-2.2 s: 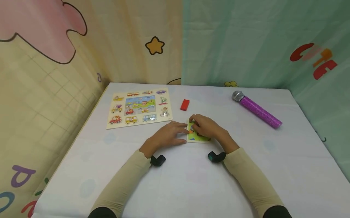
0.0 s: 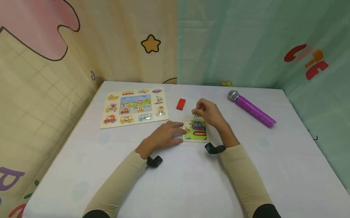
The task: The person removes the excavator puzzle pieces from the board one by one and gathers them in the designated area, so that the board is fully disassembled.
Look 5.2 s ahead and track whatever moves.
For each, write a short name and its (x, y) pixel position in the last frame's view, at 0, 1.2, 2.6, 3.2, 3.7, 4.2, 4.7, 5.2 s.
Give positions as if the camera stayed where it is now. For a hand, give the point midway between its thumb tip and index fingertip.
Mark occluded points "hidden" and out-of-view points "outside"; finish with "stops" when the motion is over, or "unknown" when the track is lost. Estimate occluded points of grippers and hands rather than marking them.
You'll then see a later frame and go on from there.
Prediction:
green corner jigsaw piece with excavator arm joint: (196, 116) (234, 129) stops
green and blue jigsaw piece with cab window: (196, 124) (196, 124) (194, 124) (194, 124) (194, 122) (195, 122) (218, 118) (249, 131)
right hand: (193, 111) (233, 127) (193, 124) (192, 125) (193, 125) (195, 120) (222, 115) (252, 128)

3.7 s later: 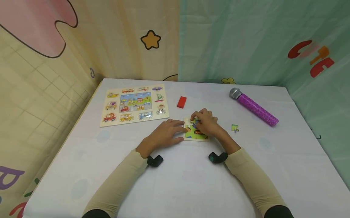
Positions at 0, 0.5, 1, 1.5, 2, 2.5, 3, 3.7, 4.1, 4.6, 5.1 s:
green and blue jigsaw piece with cab window: (195, 121) (196, 120) (220, 117) (251, 130) stops
green corner jigsaw piece with purple strip: (204, 123) (204, 123) (204, 123) (204, 123) (204, 123) (204, 123) (204, 123) (205, 122) (207, 120) (260, 121) (267, 131)
right hand: (194, 123) (196, 119) (224, 114) (254, 126) (252, 127) (233, 120) (202, 122) (203, 122) (208, 116) (258, 116) (265, 127)

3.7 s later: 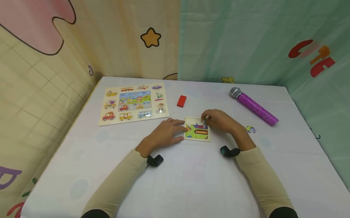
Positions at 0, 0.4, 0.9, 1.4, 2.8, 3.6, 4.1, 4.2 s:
green corner jigsaw piece with purple strip: (205, 122) (207, 120) (260, 121) (267, 131) stops
right hand: (203, 121) (209, 116) (258, 116) (265, 127) (265, 128) (257, 125) (190, 127) (189, 128)

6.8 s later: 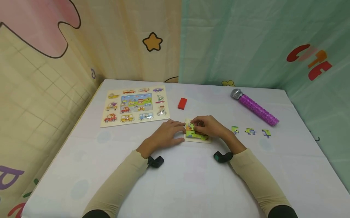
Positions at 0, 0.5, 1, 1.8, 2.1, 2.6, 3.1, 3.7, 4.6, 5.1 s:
green and orange jigsaw piece with excavator bucket: (190, 128) (190, 126) (190, 125) (229, 132) (238, 141) stops
right hand: (192, 127) (191, 126) (192, 125) (232, 132) (241, 141) (240, 140) (201, 132) (194, 131) stops

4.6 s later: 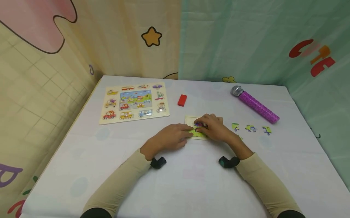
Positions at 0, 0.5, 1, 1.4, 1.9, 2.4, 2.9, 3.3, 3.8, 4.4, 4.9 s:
purple and red center jigsaw piece: (197, 127) (198, 126) (198, 126) (198, 126) (207, 115) (247, 128) (253, 139) stops
right hand: (195, 127) (196, 127) (198, 124) (198, 123) (208, 113) (248, 125) (255, 135) (255, 136) (255, 134) (206, 130) (206, 128)

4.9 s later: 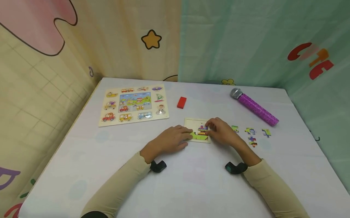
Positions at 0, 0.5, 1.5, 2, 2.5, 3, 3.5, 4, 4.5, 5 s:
purple and red edge jigsaw piece: (203, 130) (214, 116) (268, 142) stops
green jigsaw piece with blue corner: (192, 136) (192, 136) (192, 136) (192, 136) (192, 136) (190, 134) (189, 134) (189, 134) (208, 121) (237, 151)
left hand: (189, 141) (189, 141) (189, 141) (189, 139) (188, 138) (189, 135) (187, 136) (187, 134) (187, 136) (187, 138)
right hand: (205, 130) (218, 116) (272, 141) (262, 135) (200, 134) (193, 135) (191, 135) (192, 134) (211, 121) (239, 149)

